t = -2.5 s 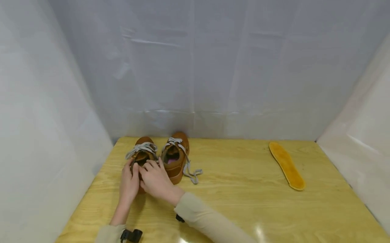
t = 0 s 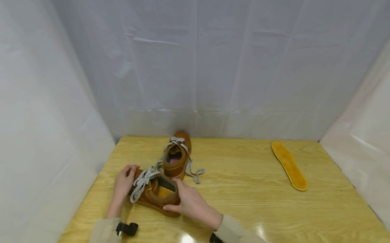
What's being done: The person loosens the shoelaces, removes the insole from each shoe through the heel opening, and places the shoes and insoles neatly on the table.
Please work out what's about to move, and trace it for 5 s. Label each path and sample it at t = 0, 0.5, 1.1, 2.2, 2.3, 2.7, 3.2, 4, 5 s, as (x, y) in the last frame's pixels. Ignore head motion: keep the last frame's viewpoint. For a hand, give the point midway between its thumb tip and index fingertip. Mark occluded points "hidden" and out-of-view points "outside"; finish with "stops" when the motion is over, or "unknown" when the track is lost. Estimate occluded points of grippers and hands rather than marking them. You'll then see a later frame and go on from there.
brown leather shoe with grey laces and yellow insole: (155, 190) (163, 195) (174, 197) (190, 200) (193, 200) (206, 196) (214, 192) (220, 183) (221, 182)
left hand: (134, 165) (141, 169) (149, 175) (169, 195) (172, 194) (184, 190) (191, 185) (198, 175) (204, 170)
right hand: (164, 191) (172, 195) (187, 194) (203, 194) (205, 193) (217, 189) (224, 185) (230, 176) (226, 163)

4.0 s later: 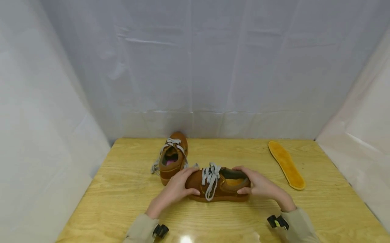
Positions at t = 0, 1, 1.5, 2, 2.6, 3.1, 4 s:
left hand: (195, 177) (201, 172) stops
right hand: (227, 177) (223, 165) (213, 164) (207, 172) (208, 170) (205, 169) (209, 170)

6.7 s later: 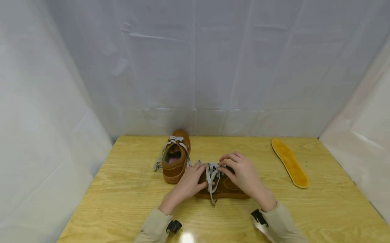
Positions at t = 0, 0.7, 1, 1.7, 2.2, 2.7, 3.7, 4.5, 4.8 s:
right hand: (212, 167) (211, 165) (216, 160) (213, 165) (217, 164) (224, 153) (237, 149) (215, 169) (216, 168)

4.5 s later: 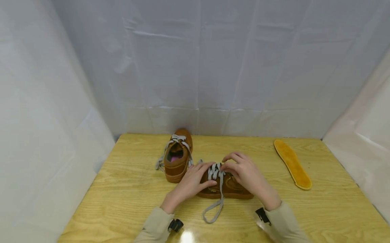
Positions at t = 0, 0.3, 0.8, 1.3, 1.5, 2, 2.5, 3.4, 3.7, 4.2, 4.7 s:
right hand: (217, 168) (218, 168) (216, 171) (215, 168) (214, 169) (216, 166) (214, 170) (215, 167) (211, 174) (213, 170) (208, 175)

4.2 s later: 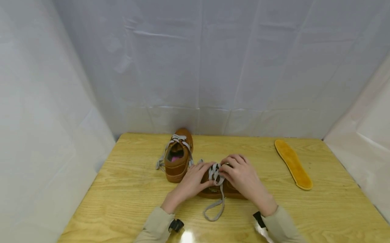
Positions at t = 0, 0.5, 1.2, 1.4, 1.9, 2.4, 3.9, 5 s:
right hand: (214, 170) (208, 175) (210, 173) (206, 177) (210, 174) (213, 168) (220, 157) (230, 152)

